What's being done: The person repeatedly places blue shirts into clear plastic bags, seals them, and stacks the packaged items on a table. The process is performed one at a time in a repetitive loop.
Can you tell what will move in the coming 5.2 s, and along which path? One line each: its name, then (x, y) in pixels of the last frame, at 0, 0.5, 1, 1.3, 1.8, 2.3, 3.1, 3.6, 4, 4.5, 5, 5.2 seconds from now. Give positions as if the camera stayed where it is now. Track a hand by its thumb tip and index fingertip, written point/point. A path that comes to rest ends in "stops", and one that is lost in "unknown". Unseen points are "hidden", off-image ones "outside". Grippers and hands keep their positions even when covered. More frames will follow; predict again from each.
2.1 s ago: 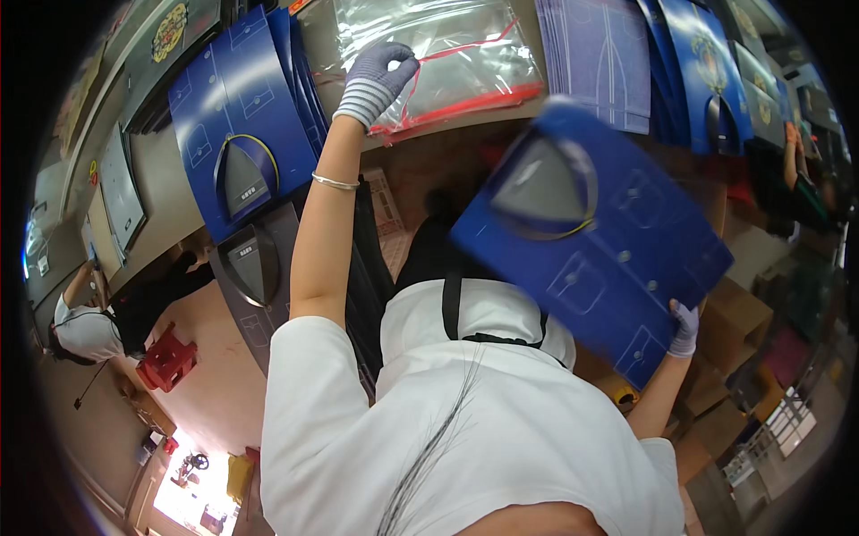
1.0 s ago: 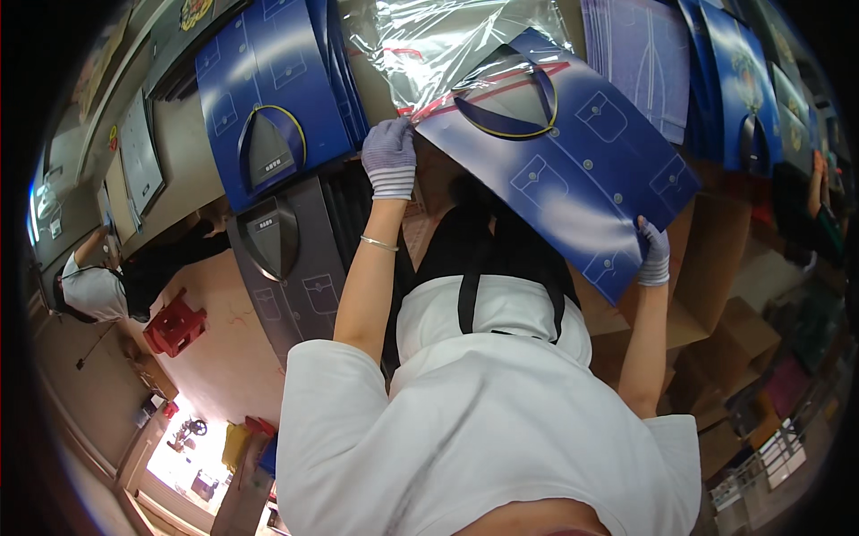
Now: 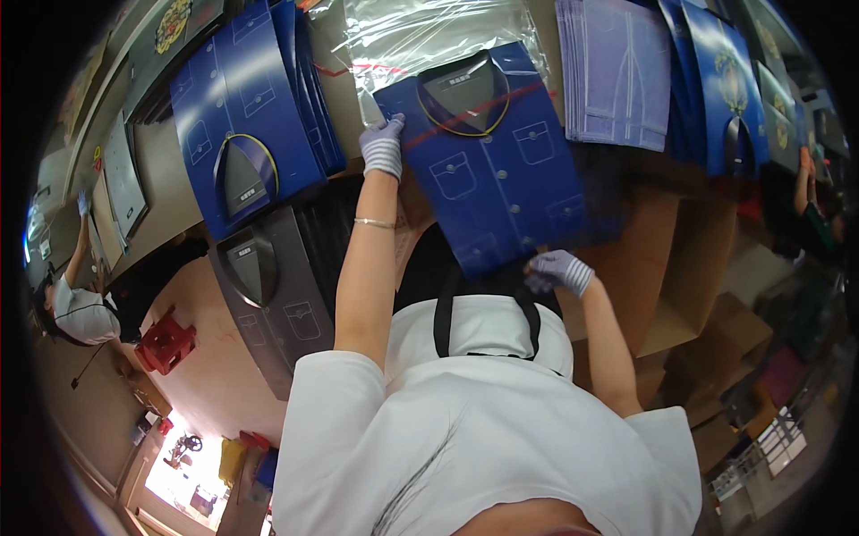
blue paper shirt: (490, 158) (471, 156) (494, 157) (517, 146) (517, 175) (507, 159) (499, 164) (511, 162) (515, 162) (521, 166) (509, 174) (507, 169)
clear plastic bag with red trim: (450, 60) (447, 62) (471, 91) (522, 76) (501, 95) (498, 82) (486, 113) (506, 114) (512, 118) (508, 123) (506, 132) (504, 134)
left hand: (397, 110)/(396, 114) (381, 111)/(374, 110) (408, 161)/(406, 156) (410, 166)/(409, 156) (428, 124)/(418, 116) (422, 152)/(421, 148) (391, 111)/(376, 110) (424, 104)/(422, 95) (429, 133)/(426, 123) (416, 91)/(409, 83) (427, 151)/(426, 143) (429, 169)/(429, 162)
right hand: (534, 264)/(531, 272) (543, 71)/(542, 68) (567, 127)/(570, 122) (592, 155)/(595, 147) (596, 140)/(593, 138) (584, 132)/(584, 129) (578, 161)/(580, 150) (592, 146)/(593, 137) (595, 171)/(595, 159) (599, 145)/(599, 136) (588, 183)/(589, 174) (587, 194)/(589, 184)

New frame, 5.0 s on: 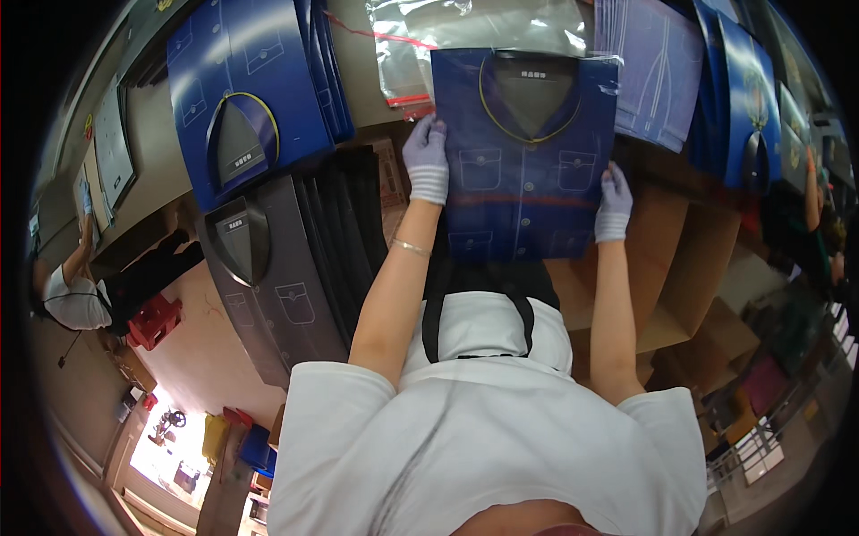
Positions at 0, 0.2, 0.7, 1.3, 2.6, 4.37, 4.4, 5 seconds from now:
blue paper shirt: (526, 158) (522, 153) (652, 60) (540, 237) (563, 227) (545, 165) (541, 168) (524, 157)
clear plastic bag with red trim: (526, 114) (521, 116) outside (572, 167) (587, 159) (552, 118) (547, 124) (517, 126)
left hand: (441, 127)/(440, 118) (441, 147)/(442, 139) (537, 164)/(525, 155) (623, 39)/(605, 25) (604, 14)/(591, 9) (455, 178)/(458, 169) (455, 179)/(457, 171) (448, 225)/(447, 228)
right hand: (605, 175)/(607, 166) (604, 186)/(605, 177) (624, 85)/(623, 67) (617, 88)/(625, 78) (629, 13)/(611, 7) (598, 166)/(596, 157) (600, 154)/(598, 147) (594, 196)/(593, 188)

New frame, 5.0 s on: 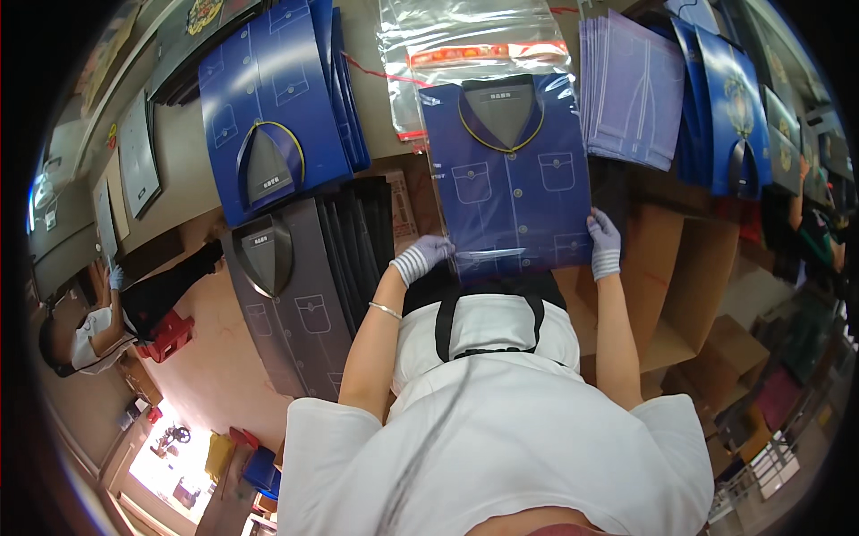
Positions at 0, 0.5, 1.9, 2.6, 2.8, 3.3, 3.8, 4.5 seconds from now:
blue paper shirt: (514, 181) (595, 180) (530, 39) (493, 24) stops
clear plastic bag with red trim: (507, 154) (589, 173) (532, 39) (495, 26) (495, 26) (495, 26) (493, 46) (492, 54)
lavender paper trousers: (640, 94) (640, 94) (583, 189) (570, 128) (527, 95) (558, 118) (626, 178) (590, 200)
lavender paper trousers: hidden hidden (584, 280) (626, 200) (681, 156) (636, 91) stops
left hand: (454, 248)/(453, 252) (479, 276)/(486, 275) (506, 106)/(502, 100) (516, 124)/(502, 118) (484, 108)/(484, 104) (513, 150)/(513, 142) (471, 99)/(472, 95) (488, 104)/(487, 100)
right hand: (589, 217)/(589, 210) (666, 238)/(661, 222) (584, 310)/(578, 328) (620, 226)/(614, 219) (689, 228)/(682, 219) (605, 194)/(587, 185) (623, 251)/(620, 247) (588, 268)/(582, 265)

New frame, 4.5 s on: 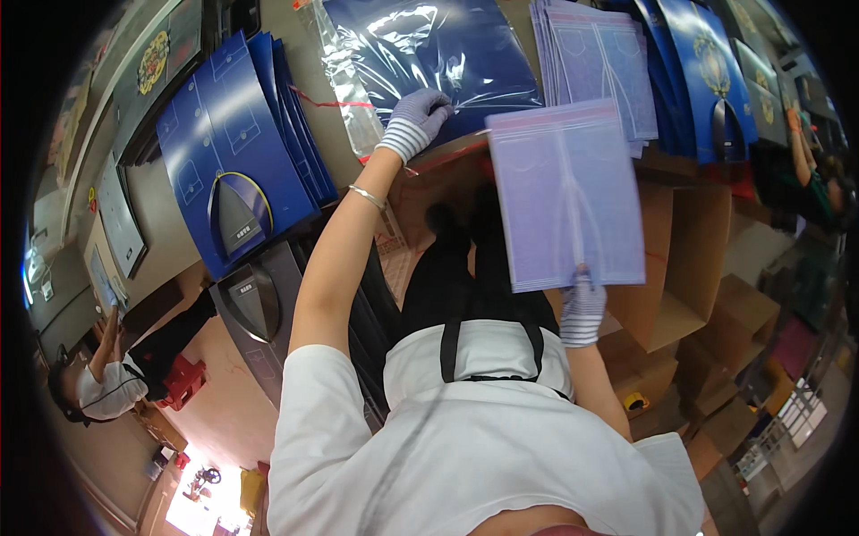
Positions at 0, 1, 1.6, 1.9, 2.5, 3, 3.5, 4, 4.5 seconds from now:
blue paper shirt: (436, 60) (422, 131) (395, 150) (421, 143) (420, 145) (413, 142) (396, 125) (456, 109) (615, 210)
clear plastic bag with red trim: (436, 60) (388, 102) (349, 150) (394, 133) (397, 136) (392, 122) (379, 97) (454, 109) (615, 210)
lavender paper trousers: (568, 196) (375, 86) (358, 118) (382, 109) (380, 119) (371, 107) (358, 82) (434, 88) (625, 195)
thin red adhesive backing strip: hidden hidden (472, 164) (459, 179) (488, 164) (496, 135) (504, 109) hidden hidden
left hand: (447, 111)/(445, 106) (419, 166)/(417, 156) (405, 228)/(405, 215) (403, 245)/(405, 236) (396, 204)/(403, 204) (394, 199)/(410, 204) (335, 194)/(363, 168) (347, 192)/(372, 181) (453, 220)/(459, 215)
right hand: (577, 265)/(570, 262) (459, 172)/(461, 170) (429, 214)/(424, 203) (509, 196)/(508, 198) (406, 215)/(406, 204) (670, 210)/(677, 201) (497, 116)/(492, 122) (516, 48)/(512, 31) (578, 215)/(579, 213)

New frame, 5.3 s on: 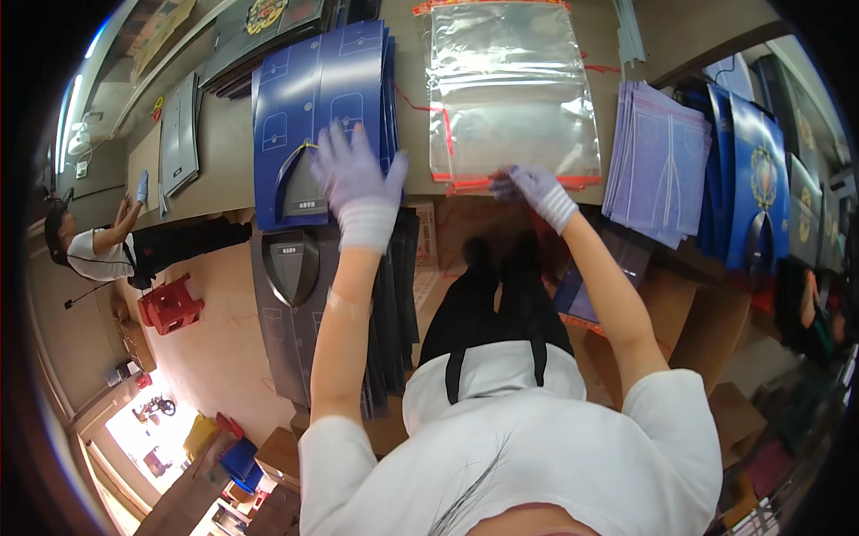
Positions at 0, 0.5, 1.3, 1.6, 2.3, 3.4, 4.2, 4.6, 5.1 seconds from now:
blue paper shirt: (317, 118) (489, 188) (663, 246) (587, 243) (581, 247) (593, 233) (540, 229) (532, 226) (537, 213)
clear plastic bag with red trim: (510, 94) (510, 94) (502, 103) (504, 108) (508, 91) (513, 106) (513, 114) (514, 118) (539, 194)
left hand: (378, 158)/(355, 136) (472, 257)/(484, 226) (505, 149)/(507, 152) (486, 101)/(485, 102) (498, 159)/(492, 140) (486, 180)/(487, 174) (470, 160)/(460, 163) (462, 162)/(451, 162) (461, 281)/(459, 277)
right hand: (504, 173)/(490, 182) (611, 144)/(574, 156) (662, 365)/(675, 356) (610, 340)/(619, 326) (612, 327)/(615, 317) (608, 318)/(604, 305) (601, 141)/(601, 136) (602, 140)/(606, 135) (593, 290)/(594, 285)

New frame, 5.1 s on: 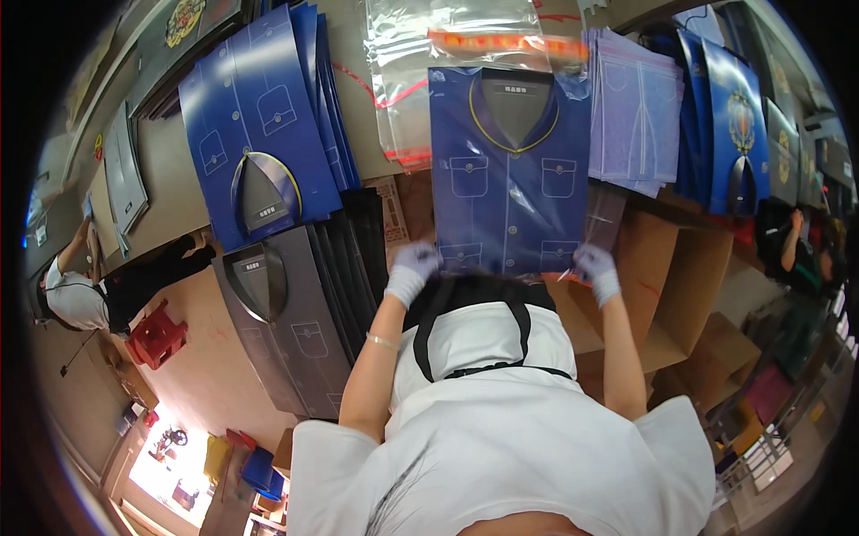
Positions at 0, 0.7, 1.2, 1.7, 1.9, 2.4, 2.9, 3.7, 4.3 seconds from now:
lavender paper trousers: (639, 114) (639, 114) (632, 122) (594, 216) (535, 208) (479, 85) (490, 104) (462, 106) (464, 109)
blue paper shirt: (511, 174) (582, 116) (469, 76) (474, 65) (490, 62) (484, 141) (482, 131) (447, 108) (449, 103)
clear plastic bag with red trim: (511, 154) (582, 116) (469, 76) (473, 65) (488, 66) (479, 116) (482, 119) (451, 105) (454, 104)
thin red adhesive backing strip: hidden hidden hidden hidden hidden (496, 183) (522, 178) (476, 189) hidden
left hand: (438, 254)/(435, 250) (544, 281)/(550, 247) (498, 174)/(495, 165) (477, 113)/(473, 107) (502, 125)/(501, 116) (415, 174)/(420, 175) (421, 193)/(433, 194) (376, 169)/(412, 155) (365, 163)/(385, 144)
right hand: (576, 247)/(576, 242) (583, 191)/(568, 167) (620, 185)/(616, 202) (591, 297)/(581, 296) (550, 287)/(538, 284) (516, 195)/(514, 191) (442, 210)/(441, 197) (496, 201)/(484, 194) (522, 59)/(531, 60)

